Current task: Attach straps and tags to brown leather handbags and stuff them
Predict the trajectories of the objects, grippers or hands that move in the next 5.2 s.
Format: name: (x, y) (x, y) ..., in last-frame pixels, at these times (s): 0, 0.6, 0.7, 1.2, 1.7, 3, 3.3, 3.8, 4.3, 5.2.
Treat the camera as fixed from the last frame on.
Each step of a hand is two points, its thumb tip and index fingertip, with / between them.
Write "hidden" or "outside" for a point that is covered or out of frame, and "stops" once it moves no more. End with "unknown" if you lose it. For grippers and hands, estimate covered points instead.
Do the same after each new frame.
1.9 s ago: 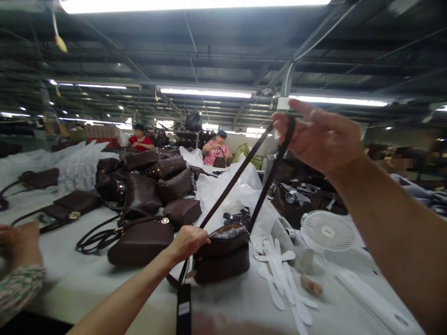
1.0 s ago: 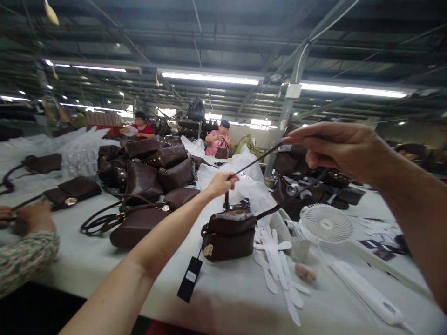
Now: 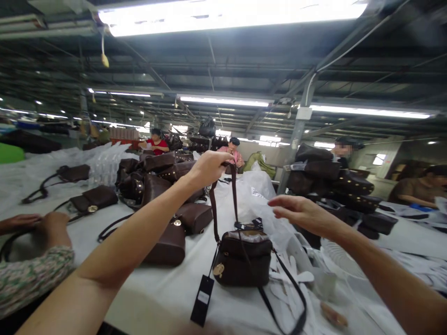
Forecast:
brown leather handbag with strap and black tag: (243, 261) (242, 258) (241, 257) (238, 256) (238, 252) (238, 254) (236, 253) (234, 253) (233, 255) (230, 254)
left hand: (227, 169)/(237, 163) (241, 202)/(240, 192) (236, 202)/(233, 205) (197, 190)/(202, 191) (216, 183)/(217, 194) (235, 221)/(235, 219) (235, 229)/(233, 231) (213, 205)/(209, 210) (214, 206)/(215, 210) (231, 207)/(226, 214)
right hand: (271, 211)/(267, 207) (244, 169)/(239, 162) (253, 171)/(247, 164) (265, 251)/(269, 257) (247, 210)/(251, 214) (235, 208)/(233, 207) (243, 215)/(244, 215) (254, 211)/(256, 212) (232, 224)/(222, 222) (238, 212)/(240, 217)

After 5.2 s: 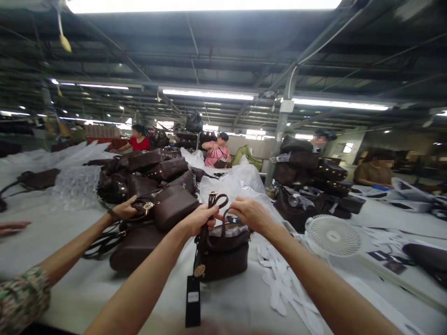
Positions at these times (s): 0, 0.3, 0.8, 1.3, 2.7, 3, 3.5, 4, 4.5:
brown leather handbag with strap and black tag: (223, 253) (222, 254) (221, 254) (219, 257) (211, 265) (209, 263) (208, 264) stops
left hand: (222, 205)/(218, 213) (230, 213)/(222, 218) (221, 230)/(213, 231) (221, 240)/(215, 241) (217, 218)/(220, 224) (215, 221)/(212, 227) (213, 227)/(210, 225) (201, 209)/(197, 214) (201, 199)/(199, 205)
right hand: (230, 209)/(231, 213) (227, 209)/(231, 210) (232, 214)/(236, 214) (223, 234)/(210, 208) (218, 221)/(219, 220) (217, 224)/(211, 207) (218, 206)/(218, 208) (233, 205)/(236, 208) (199, 248)/(201, 239)

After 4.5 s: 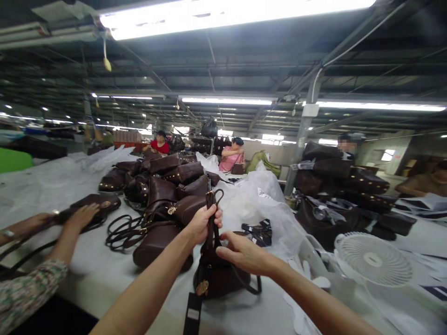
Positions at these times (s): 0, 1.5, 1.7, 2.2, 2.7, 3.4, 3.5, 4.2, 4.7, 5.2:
brown leather handbag with strap and black tag: (223, 271) (222, 267) (222, 266) (224, 268) (222, 267) (226, 266) (225, 267) (231, 266) (232, 259) (235, 266)
left hand: (219, 203)/(217, 209) (230, 218)/(225, 225) (228, 216)/(224, 222) (232, 220)/(229, 225) (203, 204)/(201, 210) (232, 223)/(225, 226) (232, 225)/(227, 227) (236, 236)/(233, 236) (232, 233)/(224, 233) (233, 231)/(222, 235)
right hand: (217, 252)/(218, 244) (231, 197)/(235, 196) (231, 195)/(232, 196) (227, 200)/(221, 203) (231, 247)/(222, 243) (241, 224)/(239, 228) (239, 220)/(237, 225) (235, 220)/(231, 217) (316, 309)/(317, 313) (308, 299)/(298, 297)

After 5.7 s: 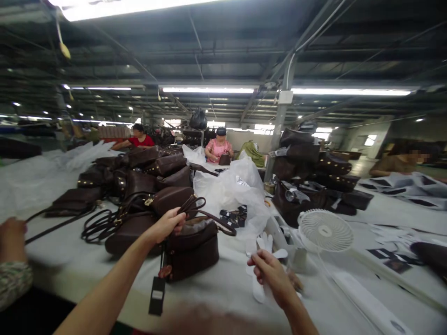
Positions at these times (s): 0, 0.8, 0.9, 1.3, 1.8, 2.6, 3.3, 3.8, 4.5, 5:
brown leather handbag with strap and black tag: (192, 249) (180, 255) (182, 254) (182, 255) (177, 259) (183, 256) (178, 253) (180, 255) stops
white tie strip: (251, 258) (191, 233) (191, 231) (189, 238) (193, 227) (194, 226) (187, 221) (192, 218) (196, 219) (194, 221)
left hand: (190, 215)/(185, 218) (191, 225)/(202, 217) (192, 225)/(203, 214) (193, 223)/(198, 201) (192, 214)/(193, 218) (193, 225)/(197, 225) (190, 210)/(193, 221) (191, 214)/(198, 211) (193, 223)/(197, 214) (191, 219)/(194, 218)
right hand: (251, 253)/(253, 262) (188, 225)/(189, 230) (190, 226)/(192, 231) (199, 211)/(194, 225) (187, 224)/(191, 227) (193, 217)/(188, 220) (185, 210)/(192, 209) (186, 215)/(193, 222) stops

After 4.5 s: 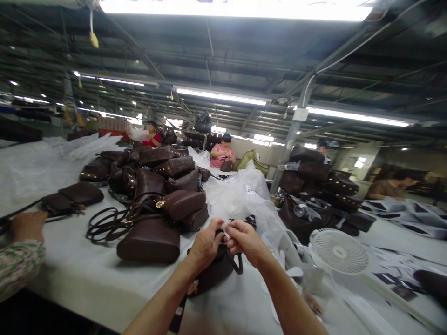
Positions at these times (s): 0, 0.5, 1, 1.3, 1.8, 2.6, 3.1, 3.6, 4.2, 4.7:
brown leather handbag with strap and black tag: (215, 269) (216, 269) (215, 268) (215, 268) (214, 268) (213, 265) (212, 263) (212, 268) (212, 262) (220, 256)
white tie strip: (226, 231) (225, 233) (224, 232) (224, 233) (224, 234) (220, 236) (225, 220) (225, 223) (225, 216) (227, 219)
left hand: (222, 234)/(225, 225) (220, 229)/(223, 229) (220, 229)/(221, 232) (220, 231)/(222, 234) (220, 233)/(222, 237) (219, 229)/(220, 235) (226, 228)/(219, 237) (234, 230)/(221, 248) (220, 216)/(217, 214) (215, 261)/(215, 254)
right hand: (221, 227)/(226, 231) (222, 226)/(225, 231) (224, 226)/(227, 226) (224, 229)/(228, 233) (222, 233)/(228, 235) (226, 223)/(225, 228) (225, 199)/(221, 200) (223, 201)/(218, 203) (234, 233)/(230, 233) (229, 231)/(235, 233)

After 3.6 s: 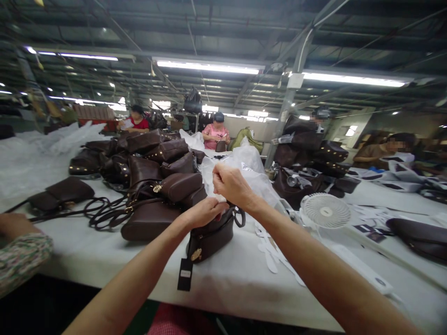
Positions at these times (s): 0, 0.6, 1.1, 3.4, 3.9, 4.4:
brown leather handbag with strap and black tag: (211, 237) (210, 232) (218, 227) (213, 222) (214, 222) (223, 226)
white tie strip: (220, 197) (219, 191) (222, 193) (223, 208) (223, 209) (223, 203)
left hand: (229, 203)/(218, 220) (214, 191)/(211, 190) (214, 232)/(213, 226) unknown
right hand: (216, 177)/(211, 179) (230, 206)/(226, 206) (224, 204)/(230, 205) (228, 220)/(222, 218) (227, 220)/(222, 218) (225, 214)/(225, 213)

